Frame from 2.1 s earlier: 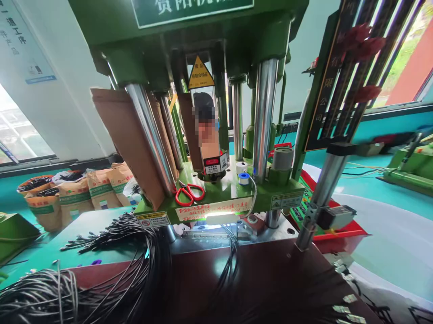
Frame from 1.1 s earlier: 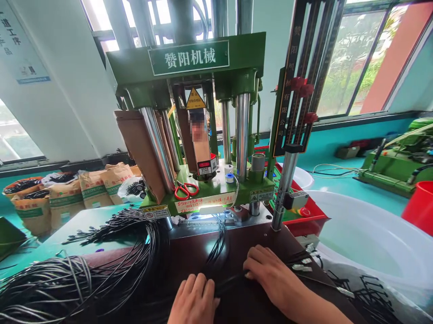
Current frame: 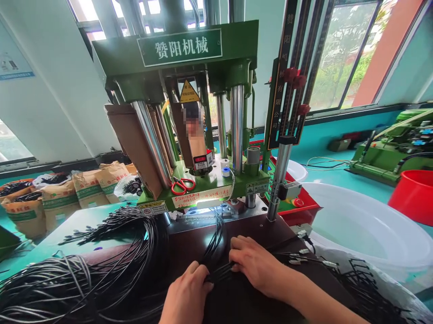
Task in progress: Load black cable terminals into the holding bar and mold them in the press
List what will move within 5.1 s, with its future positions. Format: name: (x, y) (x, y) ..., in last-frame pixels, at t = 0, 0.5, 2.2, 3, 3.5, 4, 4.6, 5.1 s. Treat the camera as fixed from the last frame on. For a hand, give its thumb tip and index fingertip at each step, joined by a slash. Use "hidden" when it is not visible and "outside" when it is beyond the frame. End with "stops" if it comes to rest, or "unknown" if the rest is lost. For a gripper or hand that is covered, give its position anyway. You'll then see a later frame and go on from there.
bunch of black cables with metal terminals: (222, 271) (221, 271) (312, 282) (281, 258) (274, 262) (279, 265) (274, 262) (277, 258)
left hand: (203, 284)/(209, 286) (204, 286)/(208, 287) (330, 310)/(333, 313) (277, 238)/(284, 251) (261, 240)/(275, 248) (281, 252)/(277, 253) (278, 251)/(272, 255) (289, 269)/(280, 256)

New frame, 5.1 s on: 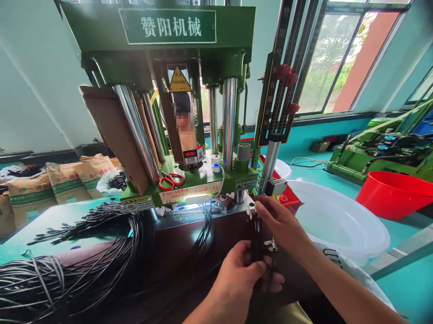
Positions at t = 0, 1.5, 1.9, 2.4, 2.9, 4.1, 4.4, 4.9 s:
bunch of black cables with metal terminals: (260, 252) (260, 266) (241, 272) (231, 272) (238, 265) (241, 260) (236, 258) (240, 260)
metal holding bar: (191, 211) (191, 211) (191, 211) (197, 213) (256, 240) (247, 229) (263, 234) (262, 236)
left hand: (272, 262)/(264, 250) (257, 252)/(256, 254) (247, 260)/(244, 260) (239, 258)/(232, 263) (246, 251)/(245, 254) (262, 260)/(255, 268) (243, 252)/(240, 243) (256, 261)/(247, 255)
right hand: (256, 205)/(252, 202) (246, 220)/(246, 225) (223, 217)/(218, 220) (221, 217)/(218, 215) (268, 258)/(260, 246) (258, 243)/(247, 241) (273, 245)/(263, 242) (271, 247)/(260, 245)

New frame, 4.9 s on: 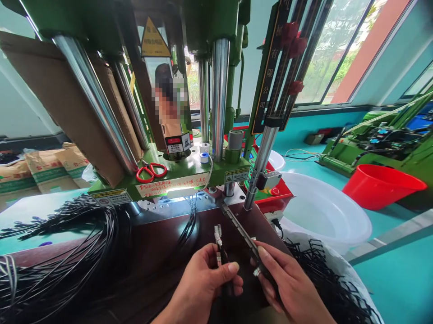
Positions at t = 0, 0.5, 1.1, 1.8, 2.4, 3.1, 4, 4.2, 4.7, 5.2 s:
bunch of black cables with metal terminals: (223, 261) (228, 263) (226, 263) (226, 263) (210, 255) (225, 263) (227, 263) (226, 264) (223, 271) (224, 268)
metal holding bar: (247, 241) (245, 239) (243, 239) (238, 240) (251, 242) (249, 242) (241, 245) (240, 248) (246, 243) (245, 240)
left hand: (240, 263)/(231, 256) (244, 259)/(239, 262) (247, 265)/(241, 278) (246, 264)/(241, 279) (219, 238)/(220, 244) (245, 250)/(242, 265) (243, 256)/(240, 272) (244, 254)/(240, 270) (230, 260)/(226, 258) (237, 271)/(228, 265)
right hand: (258, 247)/(246, 242) (255, 248)/(244, 243) (256, 249)/(243, 244) (252, 251)/(237, 249) (257, 254)/(250, 238) (254, 255)/(247, 240) (247, 263)/(240, 242) (249, 264)/(241, 241) (256, 258)/(248, 240) (257, 259)/(249, 241)

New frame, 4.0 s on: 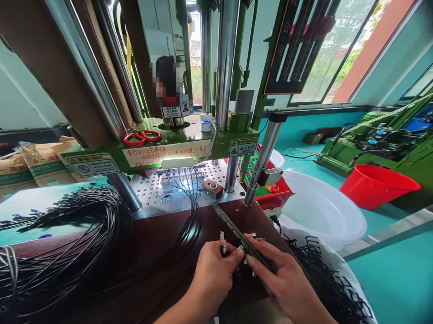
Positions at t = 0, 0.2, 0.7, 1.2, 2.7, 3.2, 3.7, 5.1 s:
left hand: (243, 250)/(239, 264) (244, 248)/(240, 263) (231, 253)/(226, 251) (238, 263)/(229, 258) (230, 238)/(229, 243) (234, 242)/(232, 252) (230, 240)/(228, 245) (225, 236)/(228, 250)
right hand: (247, 256)/(240, 236) (249, 257)/(241, 235) (256, 252)/(248, 235) (257, 252)/(248, 236) (256, 252)/(249, 234) (252, 256)/(245, 239) stops

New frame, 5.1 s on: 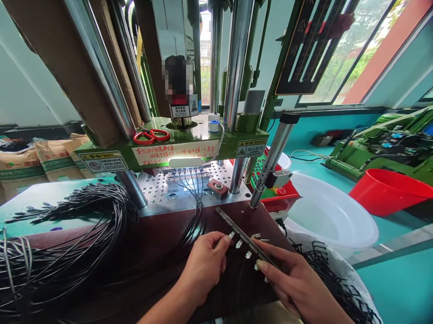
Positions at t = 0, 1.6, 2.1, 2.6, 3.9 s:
bunch of black cables with metal terminals: (238, 257) (234, 264) (233, 266) (235, 266) (235, 269)
right hand: (258, 258)/(249, 241) (260, 258)/(250, 242) (259, 260)/(250, 243) (258, 260)/(250, 243) (252, 267)/(243, 245)

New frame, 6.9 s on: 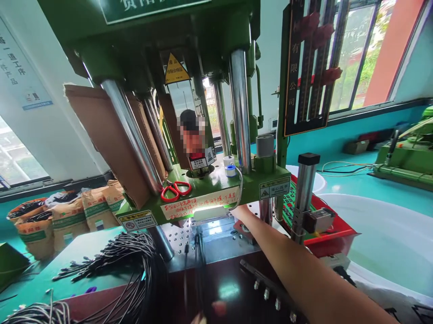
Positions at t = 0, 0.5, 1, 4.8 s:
bunch of black cables with metal terminals: (264, 302) (264, 302) (264, 302) (220, 257)
metal holding bar: hidden (214, 250) (208, 257) (205, 262)

